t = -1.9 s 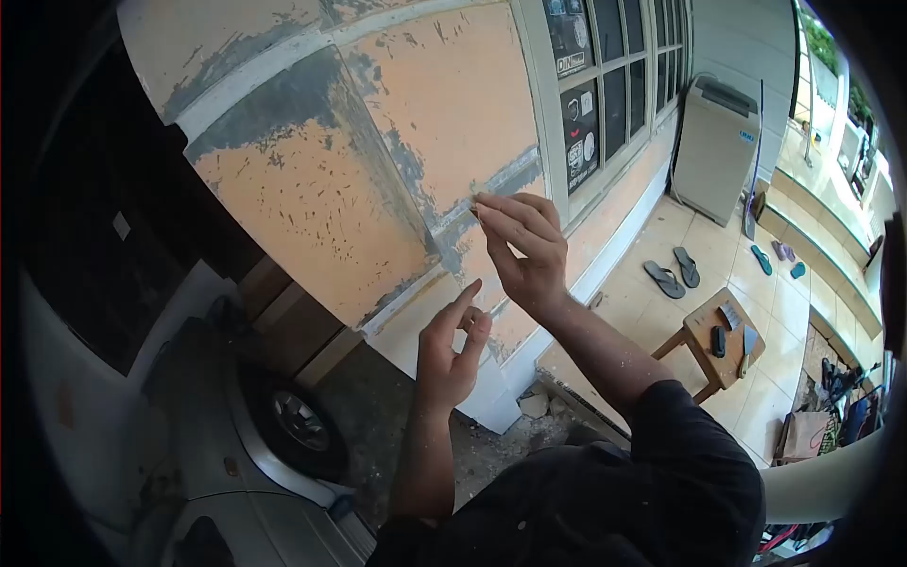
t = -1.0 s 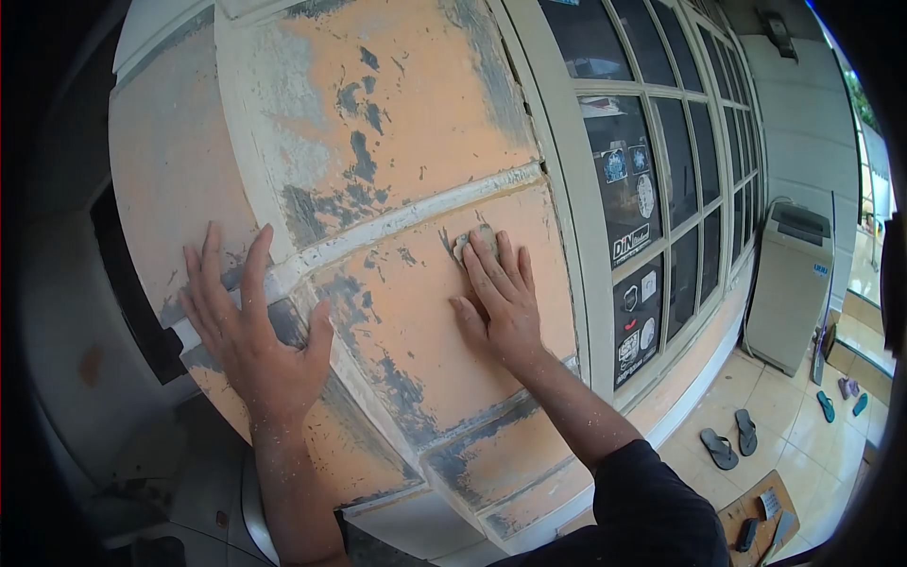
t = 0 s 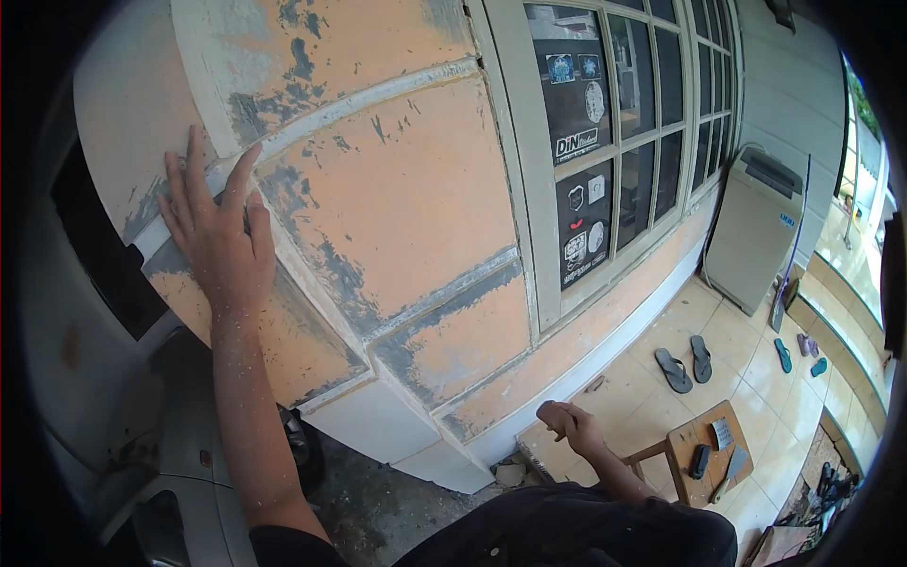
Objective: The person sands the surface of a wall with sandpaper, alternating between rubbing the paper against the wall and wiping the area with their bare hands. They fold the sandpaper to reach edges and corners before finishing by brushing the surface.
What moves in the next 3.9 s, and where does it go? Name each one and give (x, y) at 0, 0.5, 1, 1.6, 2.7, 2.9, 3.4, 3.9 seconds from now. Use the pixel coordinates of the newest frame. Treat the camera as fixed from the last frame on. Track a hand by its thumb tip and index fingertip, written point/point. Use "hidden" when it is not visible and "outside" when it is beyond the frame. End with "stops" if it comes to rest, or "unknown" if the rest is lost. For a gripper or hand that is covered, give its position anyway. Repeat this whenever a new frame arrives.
folded piece of sandpaper: (554, 415) (565, 465) (596, 437) (562, 446) (293, 249) (339, 310) (328, 305) (303, 262)
left hand: (248, 194)/(251, 140) (226, 212)/(221, 183) (229, 212)/(219, 187) (277, 241)/(239, 181) (261, 253)/(242, 197) (258, 265)/(233, 196) (241, 269)/(237, 199) (252, 268)/(245, 203)
right hand: (561, 411)/(554, 402) (573, 474)/(576, 451) (602, 445)/(605, 425) (568, 448)/(569, 440) (310, 319)/(308, 261) (341, 355)/(335, 306) (335, 337)/(326, 298) (315, 324)/(310, 275)

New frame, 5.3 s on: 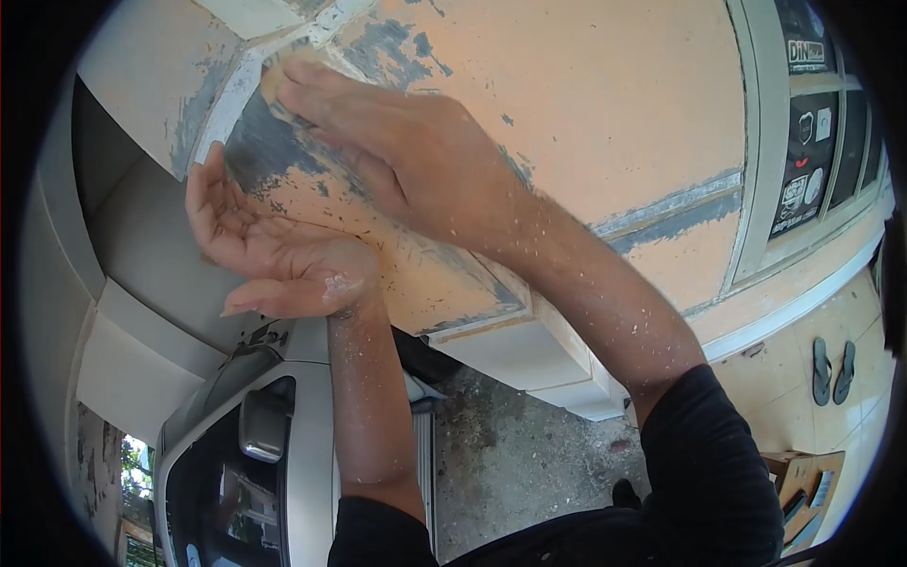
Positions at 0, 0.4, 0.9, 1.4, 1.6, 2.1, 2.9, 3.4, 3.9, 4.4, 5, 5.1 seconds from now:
folded piece of sandpaper: (286, 81) (327, 102) (354, 125) (342, 118) (337, 116) (435, 211) (691, 455) (722, 473) (666, 490) (576, 452) (471, 257) (475, 259)
left hand: (226, 325)/(203, 158) (229, 331)/(200, 164) (211, 293)/(211, 145) (210, 291)/(215, 151) (209, 297)/(210, 159) (203, 286)/(219, 142) (680, 465)/(668, 373) (725, 477)/(744, 449) (665, 474)/(680, 466) (547, 444)/(559, 424) (283, 278)/(247, 241) (273, 257)/(233, 214)
right hand: (353, 162)/(307, 102) (382, 176)/(350, 119) (357, 161)/(359, 128) (302, 138)/(252, 79) (351, 175)/(313, 114) (453, 250)/(434, 197) (704, 454)/(705, 434) (722, 493)/(733, 476) (672, 498)/(675, 464) (564, 456)/(557, 429) (482, 287)/(450, 270) (469, 290)/(452, 250)

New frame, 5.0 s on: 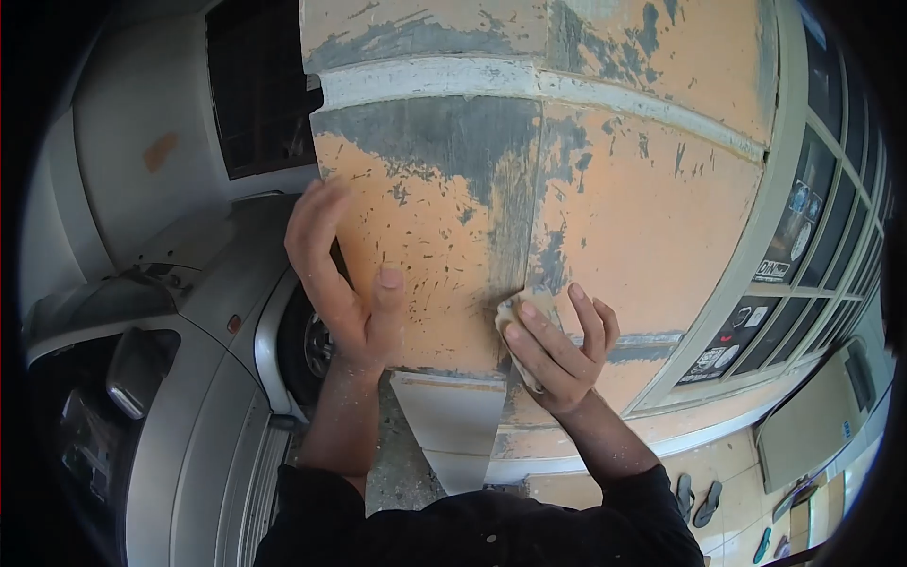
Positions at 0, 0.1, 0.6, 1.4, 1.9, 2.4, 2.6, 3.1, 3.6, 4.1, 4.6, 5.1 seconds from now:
folded piece of sandpaper: (522, 329) (510, 329) (520, 230) (498, 231) (495, 281) (497, 247) (479, 338) (489, 328) (483, 357) (497, 338) (496, 342) (533, 250)
left hand: (399, 272)/(358, 202) (412, 248)/(374, 166) (455, 201)/(459, 129) (431, 184)/(468, 122) (433, 141)/(458, 104) (427, 153)/(429, 124) (423, 156)/(423, 133) (430, 151)/(430, 116) (412, 134)/(439, 108) (423, 211)/(435, 99) (392, 142)/(411, 136) (436, 125)/(428, 135)
right hand: (512, 354)/(507, 332) (489, 350)/(495, 314) (433, 283)/(518, 220) (412, 284)/(505, 219) (448, 326)/(491, 272) (417, 319)/(477, 256) (426, 364)/(476, 318) (424, 350)/(495, 300) (434, 384)/(477, 337) (446, 361)/(499, 306) (443, 363)/(489, 317) (446, 320)/(513, 258)

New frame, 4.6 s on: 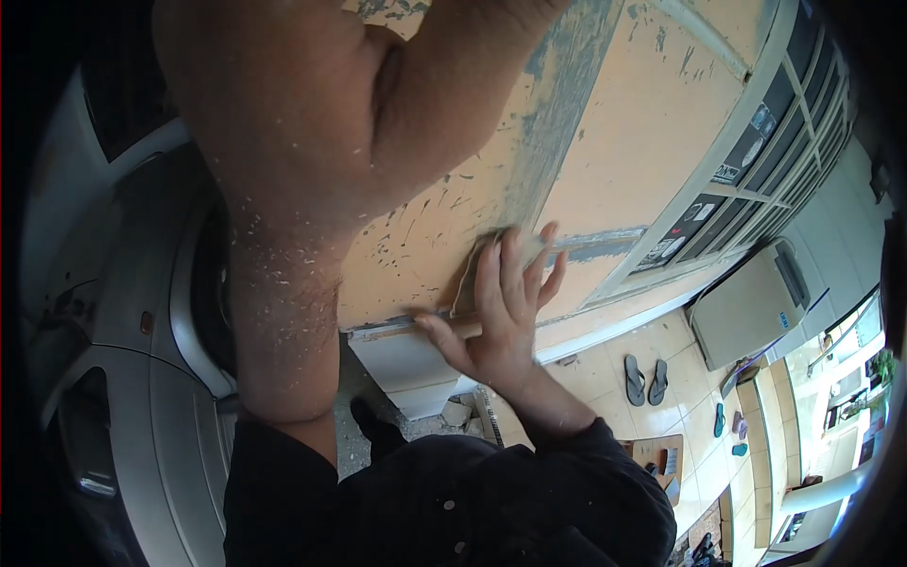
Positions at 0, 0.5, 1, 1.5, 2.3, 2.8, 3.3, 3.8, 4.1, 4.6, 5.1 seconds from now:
folded piece of sandpaper: (485, 266) (550, 145) (561, 132) (529, 197) (492, 272) (468, 291) (475, 256) (501, 180) (544, 127) (474, 254) (449, 277)
left hand: outside outside outside outside outside (635, 21)/outside outside outside outside outside outside
right hand: (418, 308)/(471, 236) (427, 254)/(517, 155) (440, 263)/(510, 139) (499, 118)/(577, 17) (422, 332)/(489, 229) (416, 334)/(481, 247) (468, 293)/(477, 241) (413, 281)/(488, 181) (404, 248)/(500, 124) (396, 303)/(465, 244) (385, 324)/(436, 272)

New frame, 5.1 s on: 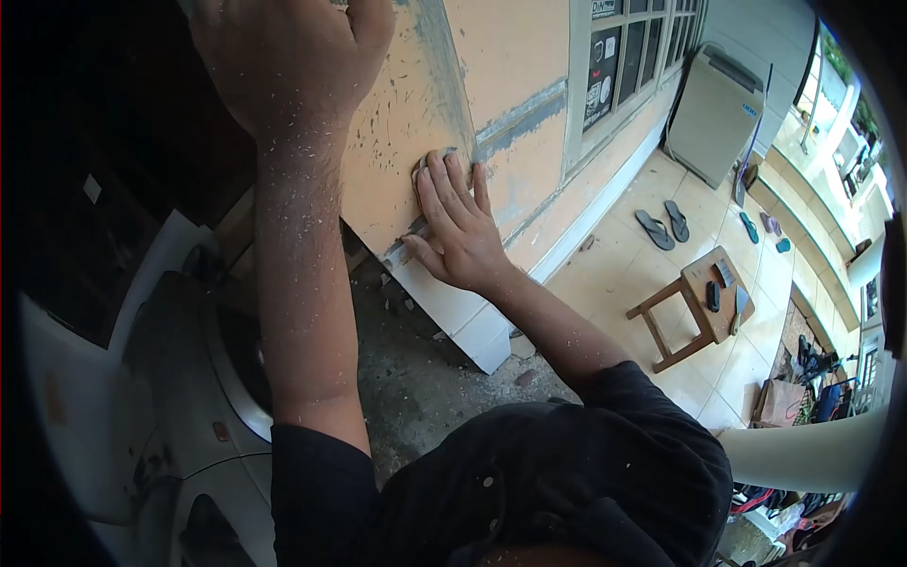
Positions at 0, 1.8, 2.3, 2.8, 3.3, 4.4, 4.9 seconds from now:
folded piece of sandpaper: (432, 170) hidden hidden hidden hidden (450, 186) (478, 163)

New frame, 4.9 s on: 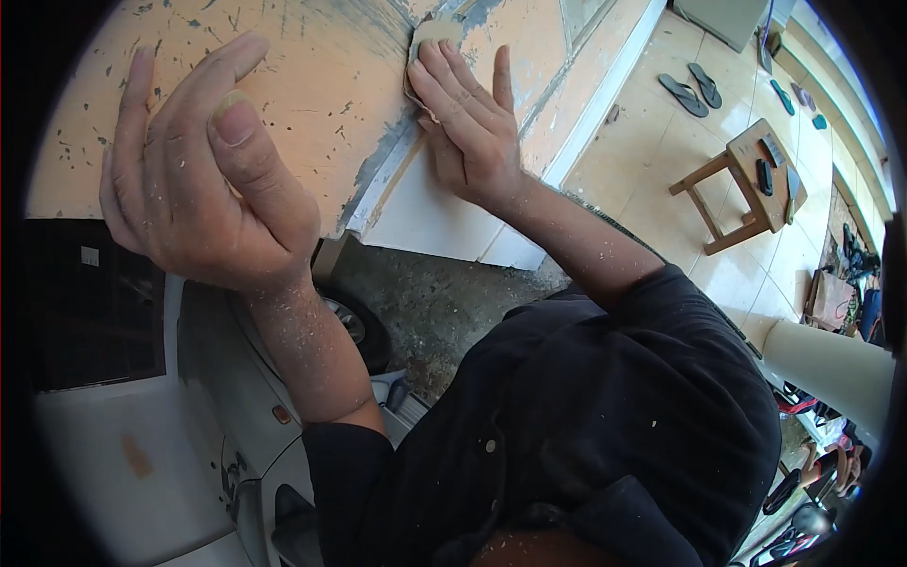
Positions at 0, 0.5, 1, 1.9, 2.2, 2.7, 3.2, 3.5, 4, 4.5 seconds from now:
folded piece of sandpaper: (432, 54) (371, 131) (349, 160) (543, 95) (567, 24) outside (548, 1) (535, 16) (538, 37) (532, 45)
left hand: (226, 108)/(238, 62) (213, 188)/(255, 102) (252, 358)/(230, 153) (369, 181)/(234, 225) (359, 177)/(225, 280) (370, 187)/(259, 301) (296, 242)/(239, 339) (362, 248)/(276, 316) (327, 272)/(240, 352) (319, 268)/(238, 300)
right hand: (407, 138)/(387, 98) (393, 196)/(360, 166) (380, 201)/(346, 179) (591, 85)/(554, 80) (603, 20)/(579, 8) outside outside (552, 16)/(512, 8) (542, 25)/(511, 13) (546, 40)/(519, 17)

